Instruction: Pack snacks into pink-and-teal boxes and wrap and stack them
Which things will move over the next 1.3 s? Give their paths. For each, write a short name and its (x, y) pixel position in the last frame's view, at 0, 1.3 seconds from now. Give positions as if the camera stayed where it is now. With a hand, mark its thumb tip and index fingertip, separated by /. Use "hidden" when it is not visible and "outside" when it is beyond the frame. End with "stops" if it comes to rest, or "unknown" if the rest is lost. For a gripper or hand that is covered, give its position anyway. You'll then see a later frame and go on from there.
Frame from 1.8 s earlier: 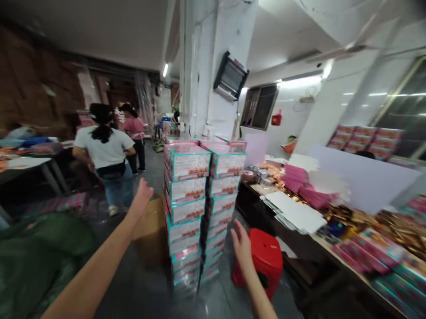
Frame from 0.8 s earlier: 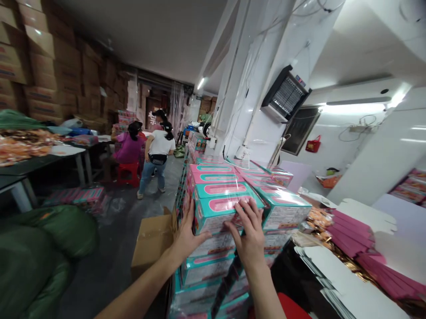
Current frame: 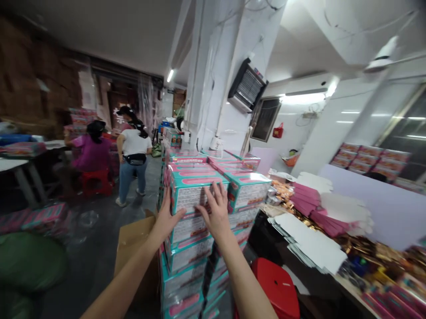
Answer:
right hand: (201, 204)/(204, 187) (257, 191)/(257, 187)

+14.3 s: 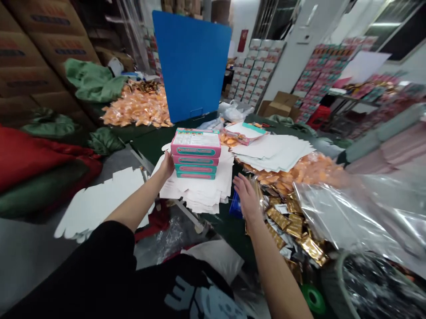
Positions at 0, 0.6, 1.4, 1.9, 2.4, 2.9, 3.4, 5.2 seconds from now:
stack of pink-and-teal boxes: (196, 153) (204, 158) hidden hidden (198, 150) stops
clear plastic bag: (356, 217) (356, 217) (356, 217) (356, 217) (339, 212) (322, 205) (312, 212) (303, 203)
left hand: (166, 147)/(178, 147) (177, 153)/(184, 154) unknown
right hand: (241, 179)/(238, 173) (223, 160)/(218, 160) unknown

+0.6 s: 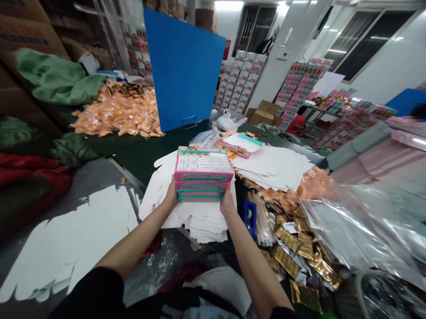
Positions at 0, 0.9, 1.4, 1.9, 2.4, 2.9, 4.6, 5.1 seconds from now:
clear plastic bag: (359, 229) (359, 229) (359, 229) (346, 230) (335, 226) (323, 232) (318, 226) (331, 230)

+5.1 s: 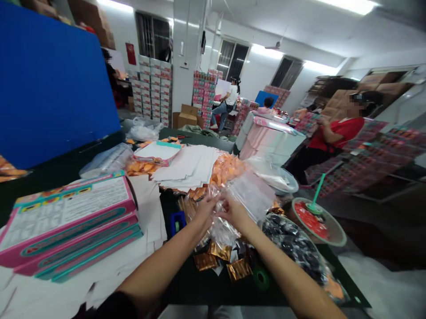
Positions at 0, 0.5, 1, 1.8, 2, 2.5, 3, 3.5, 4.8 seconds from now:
clear plastic bag: (233, 211) (229, 211) (147, 282) outside outside hidden hidden hidden outside

